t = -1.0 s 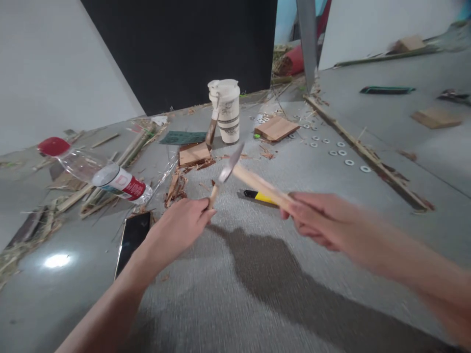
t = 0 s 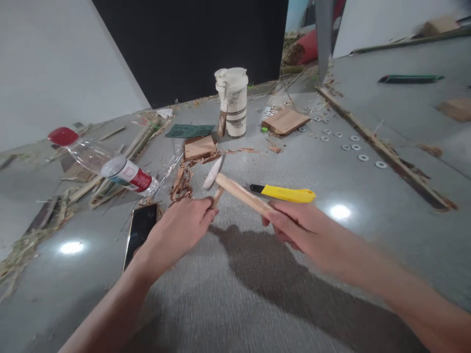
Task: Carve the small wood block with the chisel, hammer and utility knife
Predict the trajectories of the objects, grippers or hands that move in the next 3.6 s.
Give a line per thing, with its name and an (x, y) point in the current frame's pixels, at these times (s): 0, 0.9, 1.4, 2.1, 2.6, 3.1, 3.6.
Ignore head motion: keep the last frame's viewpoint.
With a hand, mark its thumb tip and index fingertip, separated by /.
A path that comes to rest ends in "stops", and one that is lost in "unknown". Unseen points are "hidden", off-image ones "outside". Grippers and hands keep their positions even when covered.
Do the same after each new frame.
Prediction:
wooden-handled hammer: (254, 203) (271, 157) (272, 158) (270, 159) (268, 164) (292, 162) (307, 164)
small wooden-handled chisel: (217, 198) (207, 187) (196, 185) (197, 182) (220, 198) stops
small wood block being carved: hidden (201, 219) (208, 212) (207, 213) hidden hidden hidden
left hand: (214, 210)/(208, 224) (217, 197)/(212, 209) (214, 194)/(221, 204) (213, 193)/(215, 202) (217, 207)/(205, 220) (216, 204)/(206, 220) (214, 205)/(208, 219)
right hand: (263, 211)/(273, 237) (259, 173)/(262, 181) (260, 174)/(263, 184) (259, 175)/(262, 185) (257, 176)/(261, 184) (295, 177)/(297, 199) (308, 177)/(312, 197)

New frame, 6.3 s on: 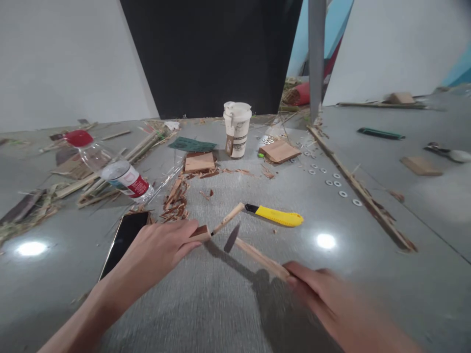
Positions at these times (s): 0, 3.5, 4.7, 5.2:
wooden-handled hammer: (271, 266) (281, 206) (304, 212) (365, 183)
small wooden-handled chisel: (227, 219) (208, 214) (211, 217) (212, 223)
small wood block being carved: (194, 235) (177, 232) (182, 233) (181, 240)
left hand: (197, 239)/(189, 241) (182, 235)/(173, 234) (184, 235)/(183, 227) (184, 242)/(176, 248)
right hand: (292, 268)/(300, 287) (284, 219)/(296, 238) (293, 208)/(295, 227) (329, 200)/(323, 229)

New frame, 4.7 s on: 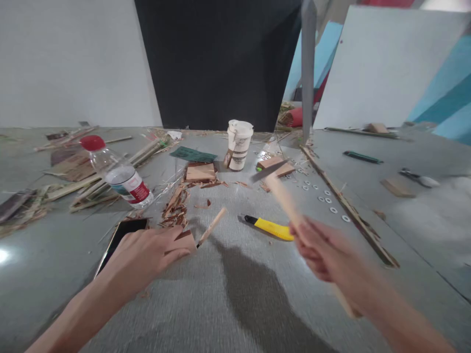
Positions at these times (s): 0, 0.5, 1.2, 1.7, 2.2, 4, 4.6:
wooden-handled hammer: (300, 226) (353, 201) (296, 210) (285, 213) hidden (256, 208) (256, 208)
small wooden-handled chisel: (211, 227) (212, 234) (217, 234) (228, 232) (222, 227) (212, 210) (213, 206)
small wood block being carved: (181, 243) (181, 251) (183, 251) (188, 270) (191, 268) hidden (189, 255)
left hand: (184, 245)/(182, 237) (184, 252)/(175, 258) (189, 253)/(178, 256) (196, 260)/(189, 257) (199, 263)/(192, 256) unknown
right hand: (292, 222)/(293, 240) (324, 215)/(318, 243) (300, 219)/(305, 241) (284, 214)/(284, 215) (253, 215)/(246, 211) (199, 192)/(209, 214) (205, 197)/(220, 216)

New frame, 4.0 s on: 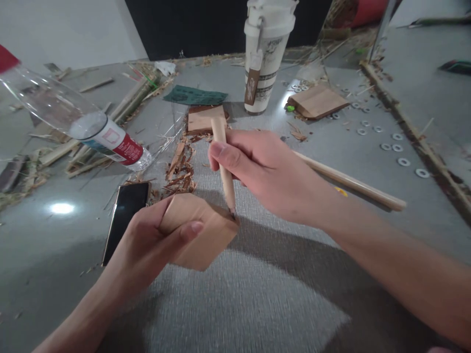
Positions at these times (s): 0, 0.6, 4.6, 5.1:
small wooden-handled chisel: (225, 172) (226, 165) (268, 200) (275, 142)
small wood block being carved: hidden (199, 228) (215, 242) (178, 241)
right hand: (197, 140)/(221, 179) (205, 147)/(241, 185) (247, 97)/(290, 152) (229, 152)/(265, 177)

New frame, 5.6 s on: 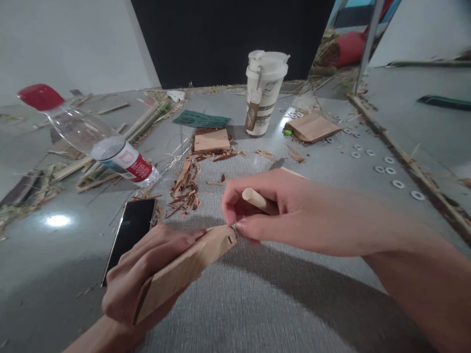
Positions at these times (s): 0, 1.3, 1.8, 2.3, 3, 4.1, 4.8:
small wooden-handled chisel: (258, 202) hidden hidden hidden hidden hidden (251, 231)
small wood block being carved: (185, 269) (201, 252) (200, 248) (202, 246) (203, 247) (204, 246) (202, 239)
left hand: (192, 265)/(193, 246) (203, 252)/(205, 245) (208, 249)/(210, 248) (211, 244)/(205, 256) (208, 246)/(203, 255) (203, 246)/(201, 255) (203, 237)/(196, 248)

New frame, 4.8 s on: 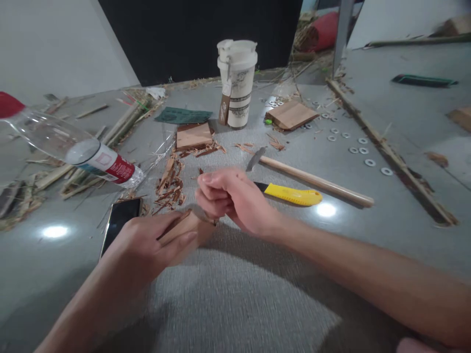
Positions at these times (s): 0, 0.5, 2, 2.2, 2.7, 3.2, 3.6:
small wooden-handled chisel: (217, 216) (229, 212) (255, 211) stops
small wood block being carved: (186, 230) (202, 231) hidden hidden hidden hidden hidden
left hand: (187, 229)/(182, 239) (207, 226)/(193, 240) (210, 237)/(228, 221) (215, 232)/(229, 222) (236, 229)/(230, 236) (230, 228)/(224, 241) (229, 226)/(226, 237)
right hand: (199, 181)/(236, 196) (216, 163)/(241, 187) (252, 193)/(252, 223) (251, 194)/(251, 223) (249, 199)/(252, 224) (246, 208)/(247, 226) (246, 207)/(246, 224)

